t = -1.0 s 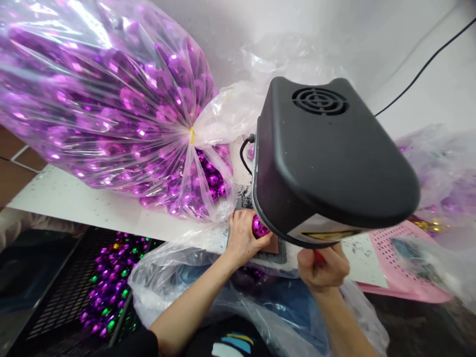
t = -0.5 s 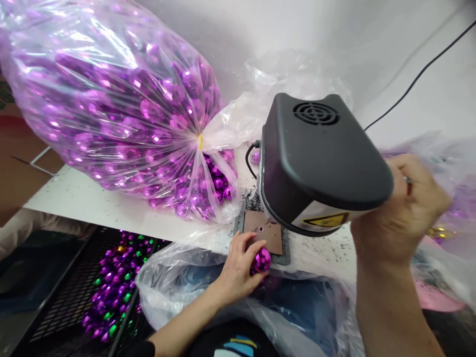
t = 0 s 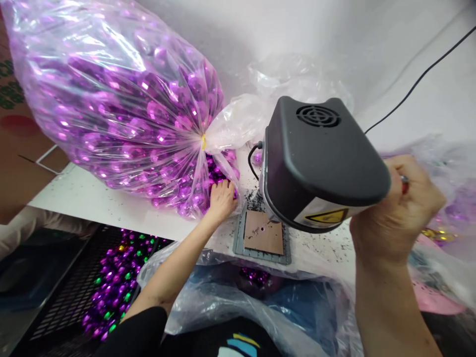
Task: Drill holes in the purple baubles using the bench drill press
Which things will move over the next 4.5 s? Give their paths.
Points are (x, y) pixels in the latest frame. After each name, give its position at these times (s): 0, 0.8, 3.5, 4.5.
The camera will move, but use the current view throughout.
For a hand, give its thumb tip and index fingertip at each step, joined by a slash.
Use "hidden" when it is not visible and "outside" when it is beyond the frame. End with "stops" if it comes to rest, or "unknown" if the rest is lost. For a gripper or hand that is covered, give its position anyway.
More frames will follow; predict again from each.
red-handled drill press lever: (404, 184) (399, 171) hidden (405, 180)
purple faceted bauble: hidden (257, 222) (266, 229) hidden
right hand: (375, 163)/(355, 179) (372, 149)/(355, 174) unknown

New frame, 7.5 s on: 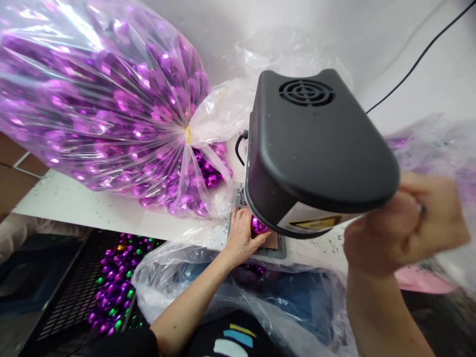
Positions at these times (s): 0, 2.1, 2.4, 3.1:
purple faceted bauble: hidden (127, 241) (178, 211) (216, 190)
left hand: (266, 231)/(264, 217) (136, 241)/(134, 228) (184, 209)/(191, 200) (220, 196)/(220, 178)
right hand: (384, 191)/(353, 191) (375, 138)/(353, 164) (374, 141)/(357, 166) (372, 138)/(353, 163)

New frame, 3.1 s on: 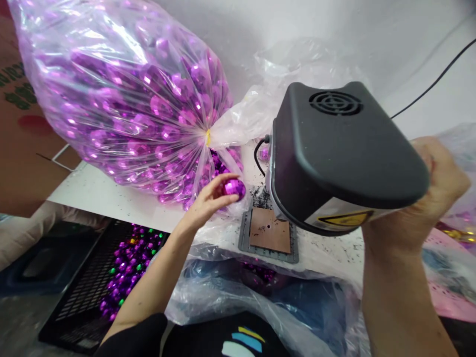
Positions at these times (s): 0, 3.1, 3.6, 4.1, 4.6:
purple faceted bauble: (234, 189) hidden (272, 225) (269, 255) hidden

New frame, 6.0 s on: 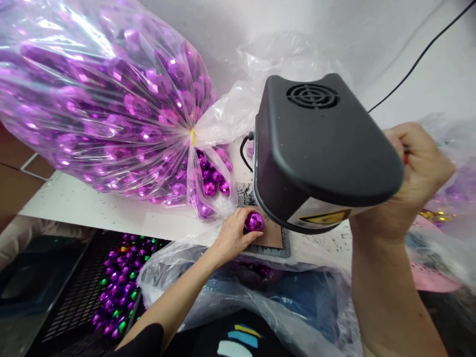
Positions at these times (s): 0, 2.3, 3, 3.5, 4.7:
red-handled drill press lever: (405, 155) (370, 251) (401, 153) stops
left hand: (260, 231)/(258, 215) (271, 230)/(267, 213) (226, 192)/(230, 182) (225, 197)/(230, 182) (231, 211)/(245, 223)
right hand: (377, 135)/(365, 160) (336, 230)/(332, 223) (372, 138)/(360, 158) (373, 138)/(362, 159) (361, 137)/(355, 156)

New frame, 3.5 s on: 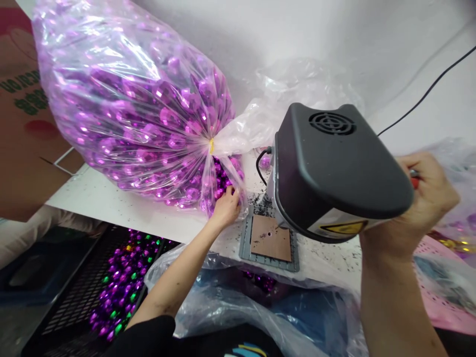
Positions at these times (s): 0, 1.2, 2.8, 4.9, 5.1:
red-handled drill press lever: (414, 178) (412, 177) hidden hidden (428, 240)
purple faceted bauble: hidden (249, 233) (271, 235) hidden hidden
left hand: (235, 204)/(241, 190) (243, 218)/(256, 230) (284, 240)/(278, 228) (234, 190)/(237, 182) (239, 195)/(236, 179)
right hand: (387, 160)/(376, 178) (375, 158)/(369, 175) unknown

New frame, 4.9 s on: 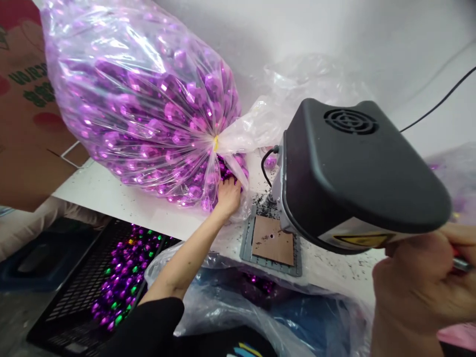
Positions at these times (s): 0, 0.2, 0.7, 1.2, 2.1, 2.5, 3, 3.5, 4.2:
red-handled drill press lever: hidden (458, 256) (444, 182) (445, 183) (407, 286) (380, 286) hidden hidden (465, 217)
purple faceted bauble: hidden (238, 186) (261, 231) (268, 228) (274, 237) (274, 236) (273, 236) (275, 237) hidden
left hand: (237, 189)/(241, 182) (242, 195)/(239, 178) (270, 239)/(265, 222) (271, 231)/(271, 219) (284, 244)/(282, 232) (284, 245)/(282, 230) (282, 243)/(279, 229) (284, 244)/(280, 229) (227, 194)/(231, 190)

